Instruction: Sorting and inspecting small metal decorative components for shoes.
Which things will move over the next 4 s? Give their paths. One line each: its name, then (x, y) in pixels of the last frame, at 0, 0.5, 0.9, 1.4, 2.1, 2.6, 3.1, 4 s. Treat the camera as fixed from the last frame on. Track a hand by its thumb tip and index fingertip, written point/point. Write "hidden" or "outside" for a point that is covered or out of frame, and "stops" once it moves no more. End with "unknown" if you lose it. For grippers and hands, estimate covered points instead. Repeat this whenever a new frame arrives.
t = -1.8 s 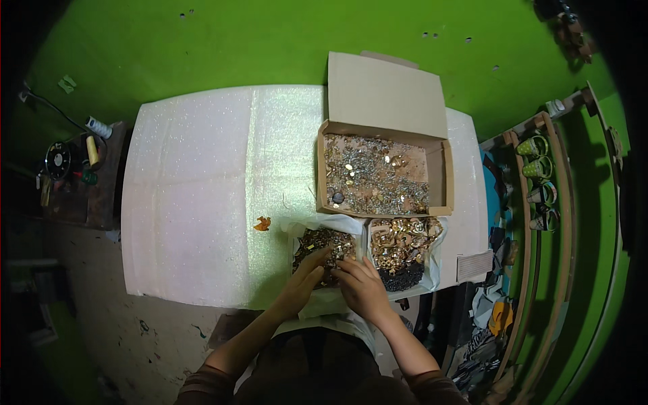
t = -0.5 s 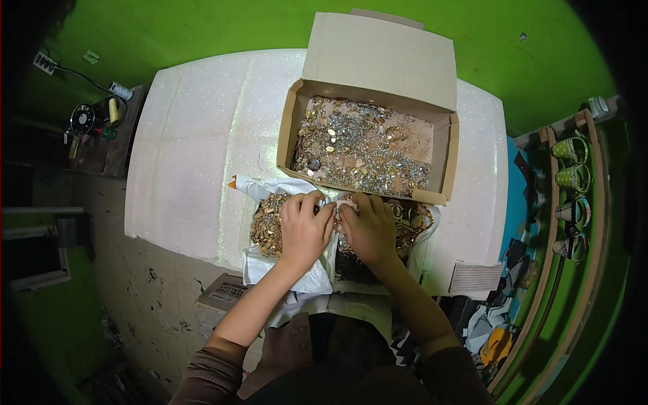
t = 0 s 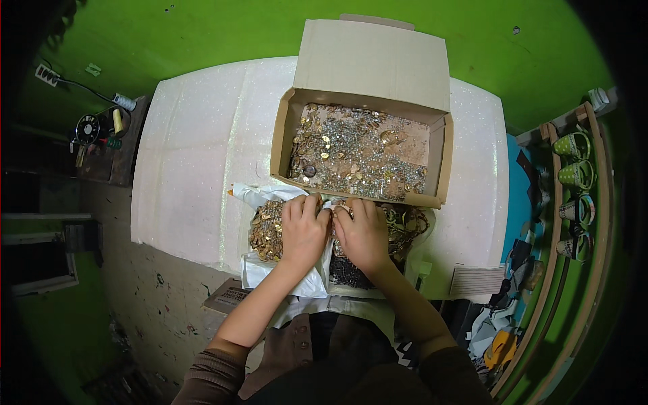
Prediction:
left hand: (325, 220)/(324, 211) (303, 230)/(298, 222) (279, 236)/(275, 228) (273, 232)/(276, 217) (294, 239)/(299, 224) (325, 251)/(331, 234) (336, 255)/(336, 235) (337, 252)/(340, 232)
right hand: (338, 222)/(340, 209) (346, 228)/(343, 214) (348, 240)/(341, 226) (356, 237)/(356, 225) (355, 236)/(358, 224) (352, 224)/(353, 211) (341, 221)/(343, 207) (372, 219)/(378, 211)

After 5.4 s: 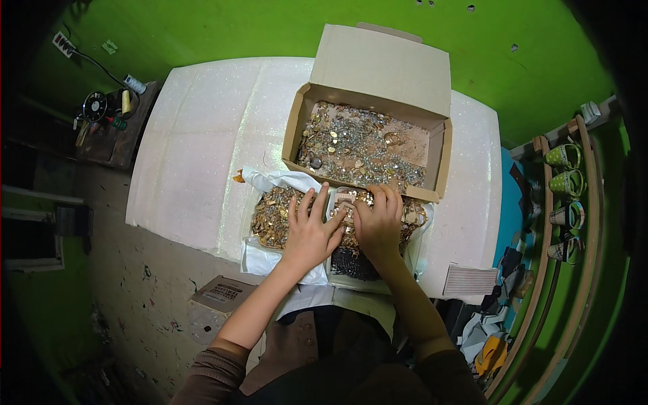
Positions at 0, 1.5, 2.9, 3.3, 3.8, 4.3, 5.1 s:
left hand: (340, 231)/(344, 212) (334, 220)/(335, 212) (330, 260)/(326, 255) (326, 252)/(321, 251) (329, 251)/(325, 249) (328, 250)/(324, 249) (312, 257)/(309, 250)
right hand: (357, 210)/(361, 204) (371, 229)/(371, 218) (360, 275)/(353, 267) (352, 250)/(350, 249) (340, 245)/(344, 242) (335, 242)/(338, 235) (321, 236)/(323, 230)

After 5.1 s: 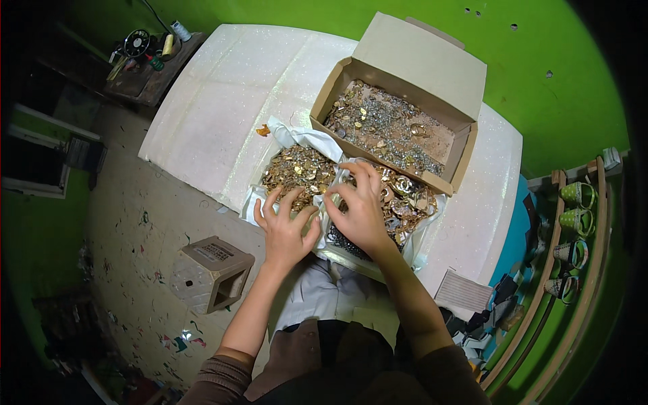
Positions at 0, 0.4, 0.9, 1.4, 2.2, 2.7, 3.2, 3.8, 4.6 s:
left hand: (315, 220)/(314, 213) (316, 227)/(315, 216) (323, 219)/(328, 209) (334, 213)/(337, 204) (337, 215)/(341, 205) (339, 218)/(344, 209) (342, 224)/(345, 216) unknown
right hand: (330, 199)/(333, 193) (358, 192)/(350, 180) (385, 244)/(383, 231) (373, 216)/(373, 199) (360, 218)/(363, 214) (363, 224)/(366, 221) (365, 234)/(368, 225) (361, 201)/(363, 177) (361, 205)/(366, 180)

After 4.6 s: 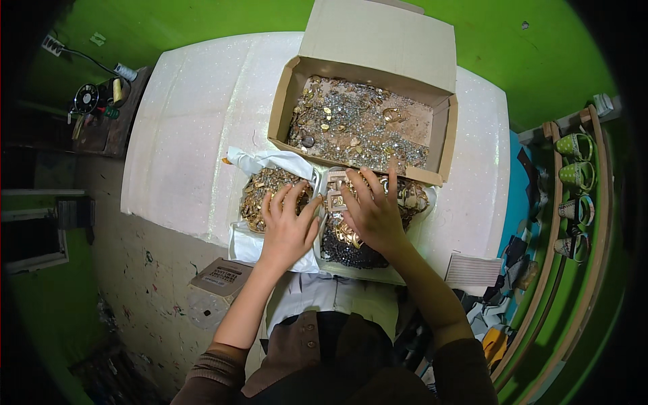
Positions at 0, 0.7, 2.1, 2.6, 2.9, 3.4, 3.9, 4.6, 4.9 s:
left hand: (315, 221)/(318, 199) (315, 221)/(319, 200) (324, 215)/(327, 193) (323, 214)/(326, 194) (318, 211)/(321, 192) (315, 210)/(318, 193) (320, 204)/(325, 188) stops
right hand: (347, 213)/(346, 189) (362, 223)/(361, 216) (339, 191)/(345, 184) (336, 184)/(345, 181) (333, 188)/(345, 186) (347, 194)/(356, 198) (367, 201)/(371, 191) (346, 191)/(349, 188) (353, 190)/(357, 185)

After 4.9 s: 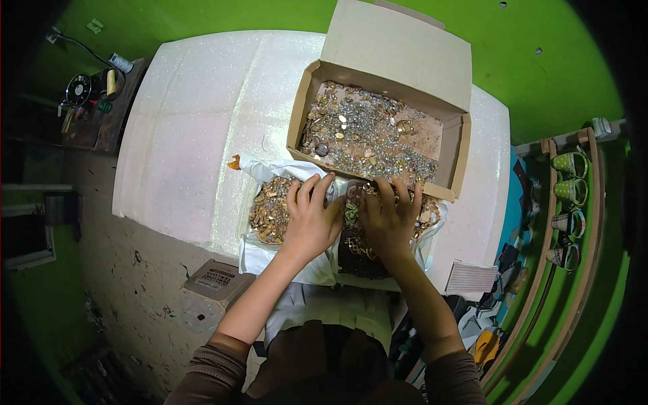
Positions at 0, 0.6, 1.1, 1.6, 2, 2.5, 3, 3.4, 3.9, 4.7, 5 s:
left hand: (338, 215)/(343, 199) (345, 209)/(351, 190) (341, 207)/(342, 197) (337, 205)/(339, 197) (337, 203)/(339, 198) (339, 205)/(335, 202) (292, 214)/(286, 206) (330, 228)/(328, 215) (331, 214)/(335, 200) (345, 194)/(347, 184) (347, 191)/(344, 186)
right hand: (369, 203)/(374, 199) (380, 198)/(385, 195) (385, 206)/(391, 203) (392, 211)/(395, 198) (397, 218)/(399, 207) (394, 232)/(394, 221) (390, 240)/(389, 229) (364, 226)/(362, 212) (353, 205)/(358, 192) (366, 215)/(375, 199) (367, 219)/(373, 204)

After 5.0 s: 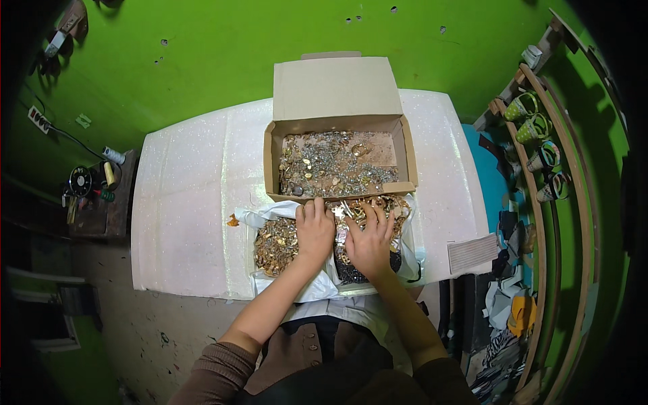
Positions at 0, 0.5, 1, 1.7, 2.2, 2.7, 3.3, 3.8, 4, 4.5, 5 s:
left hand: (327, 217)/(324, 214) (325, 221)/(321, 217) (287, 238)/(281, 232) (280, 233)/(276, 224) (294, 237)/(291, 224) (298, 233)/(298, 217) (329, 228)/(328, 219) (335, 220)/(329, 219) (333, 221)/(329, 222) (327, 221)/(321, 222) (326, 221)/(319, 220)
right hand: (350, 233)/(350, 219) (358, 234)/(354, 222) (363, 239)/(356, 228) (343, 222)/(339, 216) (357, 215)/(361, 216) (345, 226)/(345, 225) (361, 220)/(358, 213) (368, 223)/(350, 215) (367, 225)/(350, 217) (372, 227)/(349, 219) (373, 229)/(351, 222)

